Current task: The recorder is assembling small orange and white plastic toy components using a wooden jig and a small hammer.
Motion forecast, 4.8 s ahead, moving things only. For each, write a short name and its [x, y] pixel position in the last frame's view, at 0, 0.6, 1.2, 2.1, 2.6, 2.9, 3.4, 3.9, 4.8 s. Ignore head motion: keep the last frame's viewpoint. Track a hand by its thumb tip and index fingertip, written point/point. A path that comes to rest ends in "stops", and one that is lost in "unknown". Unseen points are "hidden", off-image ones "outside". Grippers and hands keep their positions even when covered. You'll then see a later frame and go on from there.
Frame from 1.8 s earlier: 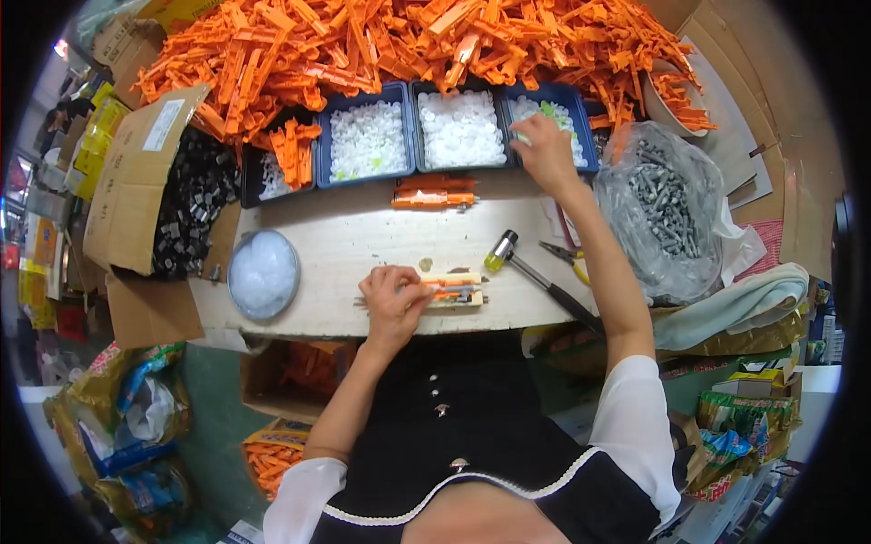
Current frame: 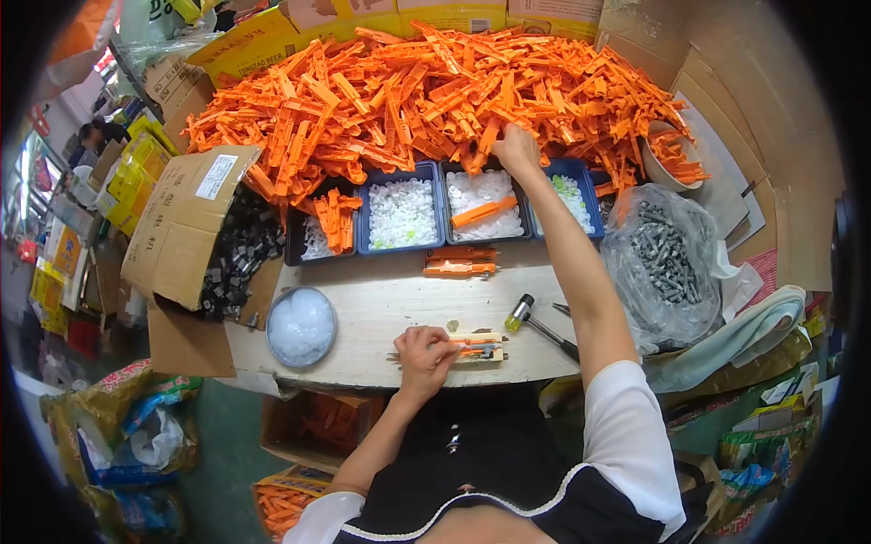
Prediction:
small hammer with yellow tip and black handle: [544, 330] [544, 330] [544, 330] [544, 330] [527, 340] [509, 348] [508, 363] [487, 354] [464, 343]
orange plastic toy cover: [490, 137] [499, 136] [490, 310] [454, 345] [467, 343] [468, 344] [465, 345] [455, 346] [451, 342]
left hand: [458, 353]/[457, 350] [459, 356]/[459, 353] [443, 357]/[439, 334] [427, 354]/[442, 338] [421, 355]/[462, 346] [424, 352]/[461, 347] [429, 350]/[459, 343] [432, 350]/[441, 326] [466, 381]/[474, 362]
right hand: [493, 137]/[508, 132] [501, 159]/[505, 148] [489, 320]/[489, 294] [475, 343]/[474, 320] [528, 342]/[524, 327] [510, 353]/[508, 340] [506, 356]/[505, 343] [483, 345]/[477, 337] [454, 334]/[458, 329]

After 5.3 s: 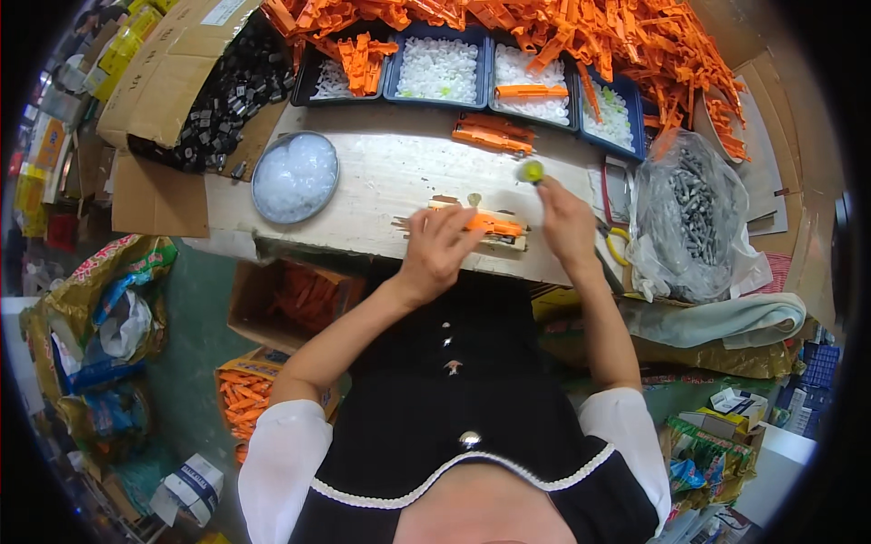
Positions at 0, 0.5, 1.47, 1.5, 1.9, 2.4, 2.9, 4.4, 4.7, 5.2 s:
small hammer with yellow tip and black handle: [558, 207] [587, 250] stops
orange plastic toy cover: [486, 224] [494, 170] [487, 154] stops
orange plastic toy shell: [531, 91] [531, 91] [529, 77] [524, 94] [496, 230] [476, 226] stops
round metal dish of whitish grease: [295, 177] [295, 177] [300, 168] [302, 164] [308, 157] stops
small black and silver block: hidden hidden hidden hidden [246, 166] [325, 183] [446, 216] stops
small white plastic piece: hidden hidden hidden hidden hidden hidden hidden hidden [432, 64] [497, 192]
tiny metal spring: hidden hidden hidden hidden hidden hidden hidden hidden [617, 198] [525, 183]
left hand: [459, 243]/[475, 227] [468, 181]/[480, 172] [258, 182]/[274, 191] [258, 179]/[275, 188] [253, 167]/[244, 160] [328, 184]/[323, 168] [443, 228]/[448, 209] [426, 87]/[421, 79] [436, 70]/[435, 65] [488, 174]/[505, 181]
right hand: [538, 193]/[539, 186] [563, 152]/[563, 140] [522, 106]/[514, 89] [518, 117]/[507, 101] [469, 249]/[470, 212] [452, 233]/[454, 202] [498, 229]/[498, 220] [621, 203]/[618, 199] [622, 193]/[618, 185] [535, 187]/[531, 177]

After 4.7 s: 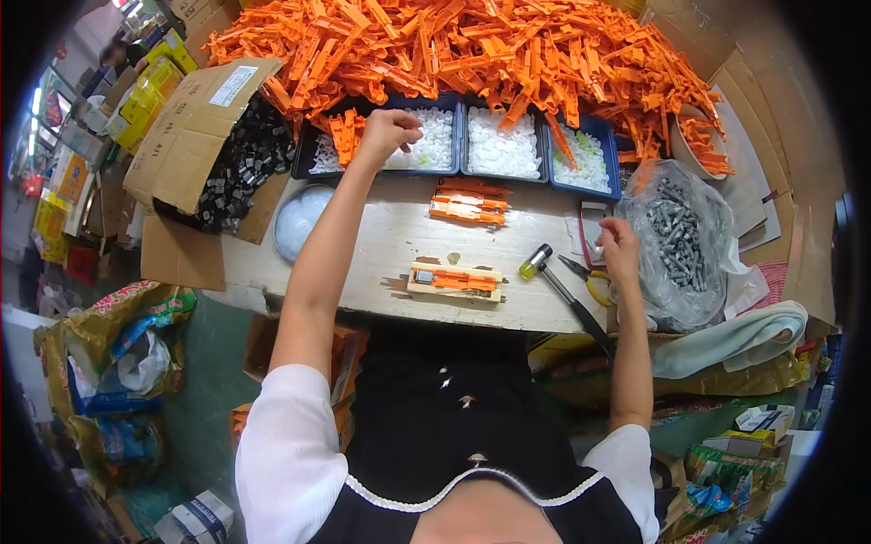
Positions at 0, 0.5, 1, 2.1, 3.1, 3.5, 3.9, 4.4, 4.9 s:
small white plastic piece: [415, 132] [469, 248] [462, 256] hidden hidden hidden hidden hidden hidden
small white plastic piece: hidden hidden hidden hidden hidden hidden [482, 163] [479, 266] [467, 274]
tiny metal spring: [600, 239] [492, 239] [469, 251] hidden hidden hidden hidden hidden hidden
left hand: [420, 137]/[419, 132] [459, 233]/[476, 238] [451, 250]/[467, 246] [424, 262]/[426, 248] [488, 165]/[487, 158] [490, 147]/[493, 144] [489, 176]/[491, 161] [469, 263]/[471, 257] [461, 279]/[461, 272]
right hand: [605, 234]/[601, 226] [501, 241]/[497, 232] [475, 251]/[472, 242] [455, 274]/[456, 270] [604, 250]/[602, 245] [606, 239]/[601, 234] [589, 231]/[589, 224] [490, 246]/[488, 242] [473, 259]/[472, 255]

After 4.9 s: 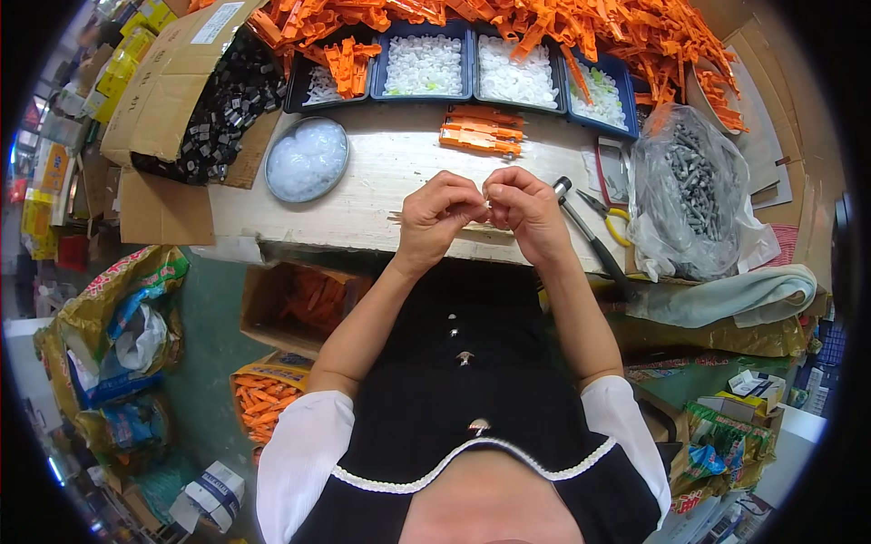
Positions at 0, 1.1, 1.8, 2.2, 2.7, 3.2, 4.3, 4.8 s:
small white plastic piece: [487, 205] [463, 219] hidden hidden hidden hidden hidden hidden
small white plastic piece: hidden hidden hidden hidden hidden hidden [544, 137] [499, 195]
left hand: [480, 211]/[481, 203] [449, 220]/[453, 209] [460, 220]/[461, 203] [457, 217]/[458, 205] [519, 194]/[522, 184] [568, 105]/[570, 105] [540, 139]/[545, 135] [498, 200]/[500, 193]
right hand: [493, 188]/[492, 185] [481, 225]/[481, 219] [471, 216]/[470, 209] [474, 218]/[471, 210] [570, 187]/[567, 178] [614, 169]/[615, 165] [605, 164]/[603, 164] [509, 197]/[509, 190]

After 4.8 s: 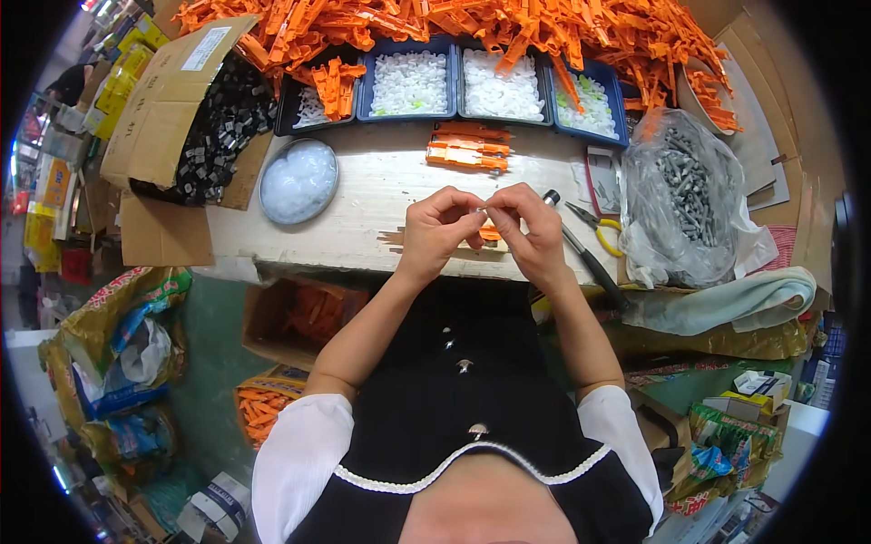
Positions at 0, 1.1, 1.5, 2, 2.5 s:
small white plastic piece: [483, 211] [471, 220] [463, 228] [459, 222] [455, 220]
left hand: [482, 215]/[484, 209] [464, 227]/[466, 219] [454, 233]/[459, 225] [447, 228]/[449, 220] [452, 233]/[450, 226]
right hand: [493, 213]/[493, 206] [483, 209]/[474, 209] [471, 219]/[463, 222] [471, 231]/[470, 225] [467, 229]/[469, 227]

